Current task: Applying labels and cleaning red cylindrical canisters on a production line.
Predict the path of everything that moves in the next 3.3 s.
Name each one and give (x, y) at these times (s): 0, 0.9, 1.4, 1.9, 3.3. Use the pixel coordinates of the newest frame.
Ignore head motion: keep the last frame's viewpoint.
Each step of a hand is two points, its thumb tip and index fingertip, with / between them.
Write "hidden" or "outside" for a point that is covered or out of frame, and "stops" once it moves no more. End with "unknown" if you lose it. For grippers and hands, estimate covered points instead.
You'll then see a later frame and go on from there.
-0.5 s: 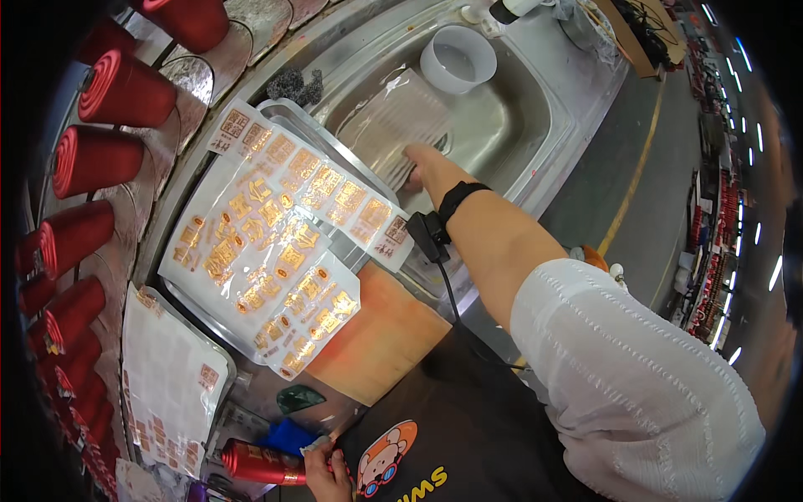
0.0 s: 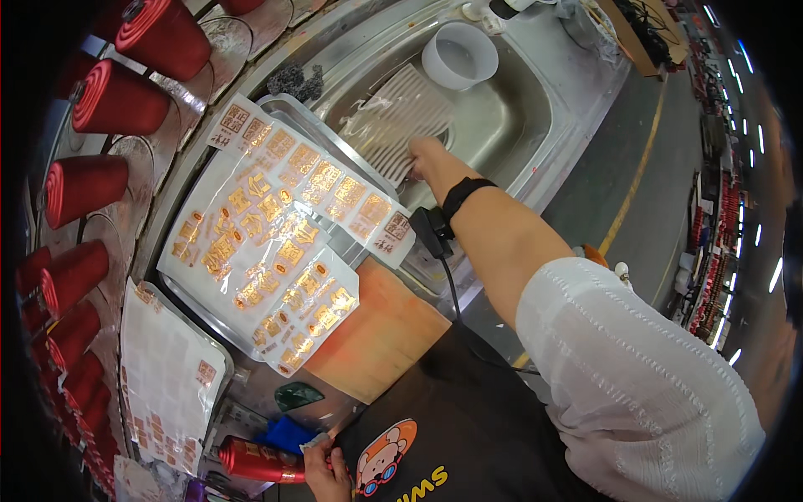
striped decal sheet: (394, 123) (512, 183) (466, 261) (369, 334) (326, 261)
left hand: (334, 451)/(329, 446) (330, 411)/(321, 395) (408, 287)/(367, 240) (348, 364)/(338, 343) (308, 470)/(291, 470)
right hand: (404, 154)/(406, 147) (552, 179)/(530, 168) (542, 200)/(514, 197) (390, 292)/(373, 287) (340, 233)/(322, 217)

